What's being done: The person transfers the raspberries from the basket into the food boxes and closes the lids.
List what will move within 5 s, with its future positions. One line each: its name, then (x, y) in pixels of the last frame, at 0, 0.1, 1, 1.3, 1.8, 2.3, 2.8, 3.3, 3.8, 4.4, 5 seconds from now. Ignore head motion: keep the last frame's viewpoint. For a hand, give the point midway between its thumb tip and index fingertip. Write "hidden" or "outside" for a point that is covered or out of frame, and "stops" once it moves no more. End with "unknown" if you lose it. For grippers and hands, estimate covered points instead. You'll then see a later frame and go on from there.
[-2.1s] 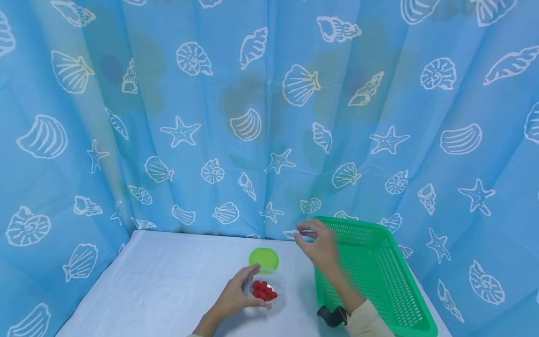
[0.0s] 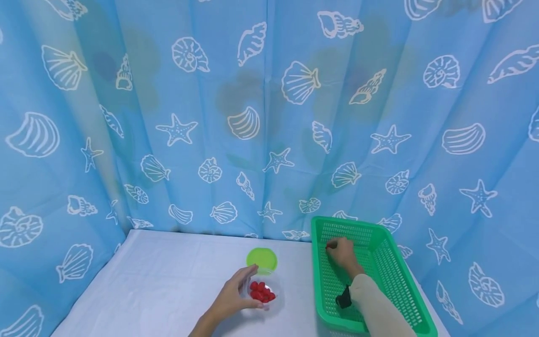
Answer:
red raspberry: (328, 249) (329, 247) (322, 222) (310, 227) (284, 245) (266, 268) (262, 281) (262, 283) hidden hidden hidden
right hand: (329, 243) (329, 240) (319, 220) (309, 226) (284, 243) (267, 263) (263, 276) (263, 278) (270, 271) (270, 272) (273, 263)

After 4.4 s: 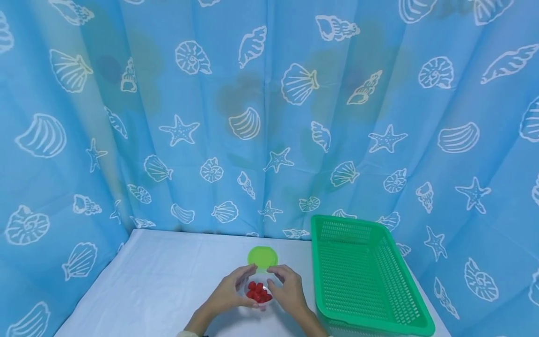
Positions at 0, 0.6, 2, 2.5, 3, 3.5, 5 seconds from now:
lime green lid: (263, 257) (263, 257) (259, 261) (258, 259) (254, 246) (254, 245) (256, 286)
left hand: (263, 277) (257, 273) (240, 242) (240, 242) (245, 243) (245, 236) (248, 270)
right hand: (271, 270) (274, 261) (280, 252) (274, 247) (274, 243) (275, 236) (276, 270)

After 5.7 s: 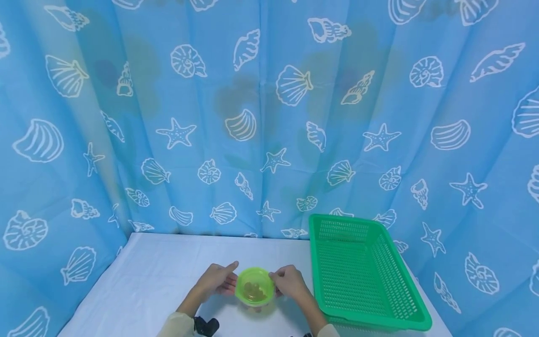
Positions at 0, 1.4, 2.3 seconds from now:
clear round food box: (255, 297) (253, 273) (252, 274)
lime green lid: (254, 286) (253, 265) (252, 264)
right hand: (275, 272) (274, 258) (274, 262)

